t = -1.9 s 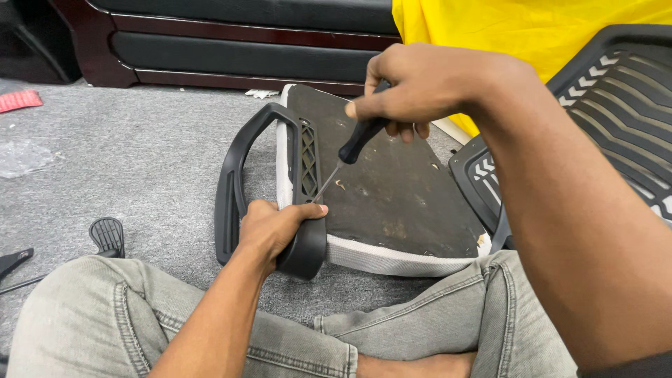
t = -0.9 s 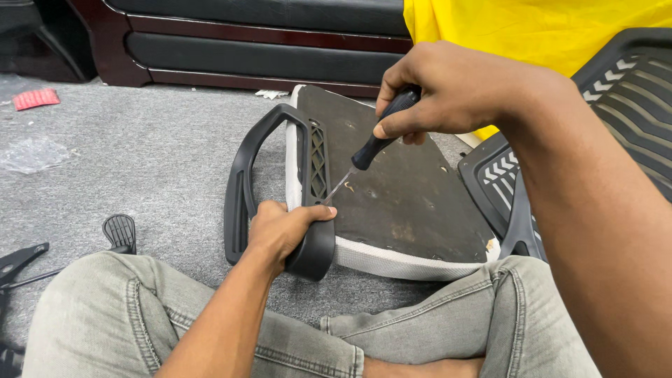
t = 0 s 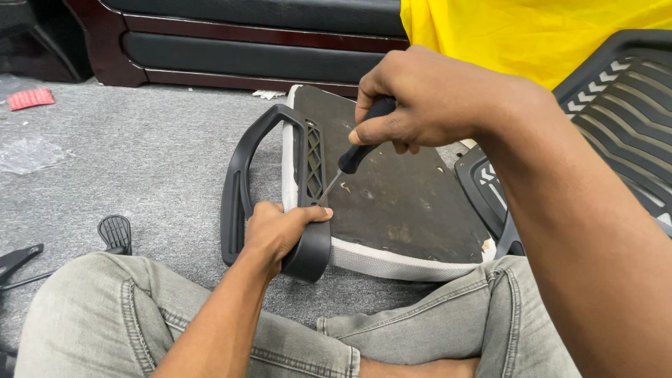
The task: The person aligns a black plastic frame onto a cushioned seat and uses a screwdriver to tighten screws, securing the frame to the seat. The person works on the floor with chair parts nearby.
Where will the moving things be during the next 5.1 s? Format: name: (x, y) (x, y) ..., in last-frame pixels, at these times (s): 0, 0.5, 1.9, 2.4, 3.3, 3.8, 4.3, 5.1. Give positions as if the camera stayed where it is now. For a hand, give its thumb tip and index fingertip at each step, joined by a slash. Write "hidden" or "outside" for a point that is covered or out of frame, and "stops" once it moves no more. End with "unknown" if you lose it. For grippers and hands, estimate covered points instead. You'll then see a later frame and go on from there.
black-handled screwdriver: (354, 156) (361, 153) (361, 157) (365, 156) (357, 151) (367, 160) (361, 157) (361, 154)
right hand: (355, 140)/(374, 131) (369, 142)/(381, 131) (366, 141)/(386, 135) (378, 147)/(386, 135) (371, 137)/(375, 124) (371, 134)/(399, 140) (372, 143)/(386, 134) (370, 145)/(380, 138)

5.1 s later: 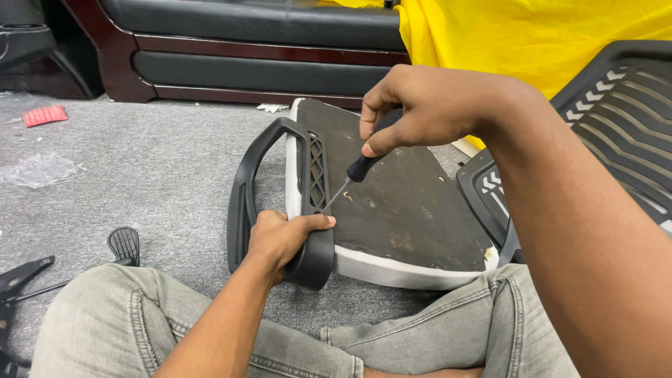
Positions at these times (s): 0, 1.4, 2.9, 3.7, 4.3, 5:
black-handled screwdriver: (363, 164) (362, 159) (351, 96) (346, 92) stops
black plastic armrest frame: (304, 196) (307, 197) (309, 212) (312, 213) stops
left hand: (328, 224)/(305, 240) (333, 230)/(307, 239) (321, 149)/(313, 166) (323, 151)/(312, 167) (323, 153)/(312, 168) (323, 152)/(306, 166)
right hand: (372, 155)/(382, 148) (363, 143)/(380, 136) (359, 91)/(363, 70) (351, 81)/(355, 67) (357, 72)/(355, 63) (336, 60)/(362, 64)

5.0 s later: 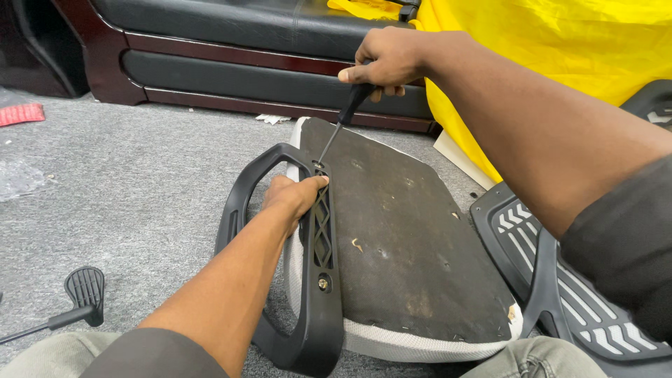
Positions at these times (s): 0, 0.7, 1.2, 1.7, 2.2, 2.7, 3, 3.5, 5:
right hand: (344, 79)/(372, 84) (355, 80)/(367, 84) (354, 87)/(368, 86) (350, 84)/(376, 91) (343, 89)/(367, 85) (351, 97)/(363, 90) (342, 88)/(364, 96) (360, 99)/(361, 92) (364, 101)/(364, 91)

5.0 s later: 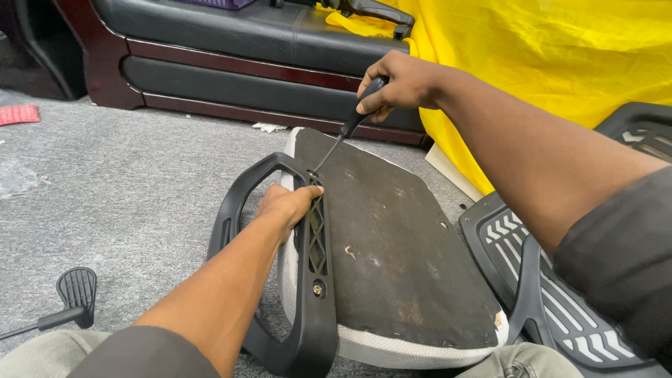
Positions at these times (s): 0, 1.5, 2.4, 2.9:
black-handled screwdriver: (353, 124) (352, 125) (379, 220) (430, 243)
left hand: (320, 191)/(305, 207) (319, 191)/(306, 210) (349, 240)/(291, 218) (348, 256)/(290, 218)
right hand: (363, 111)/(364, 102) (353, 98)/(371, 109) (387, 241)/(393, 241) (431, 260)/(446, 260)

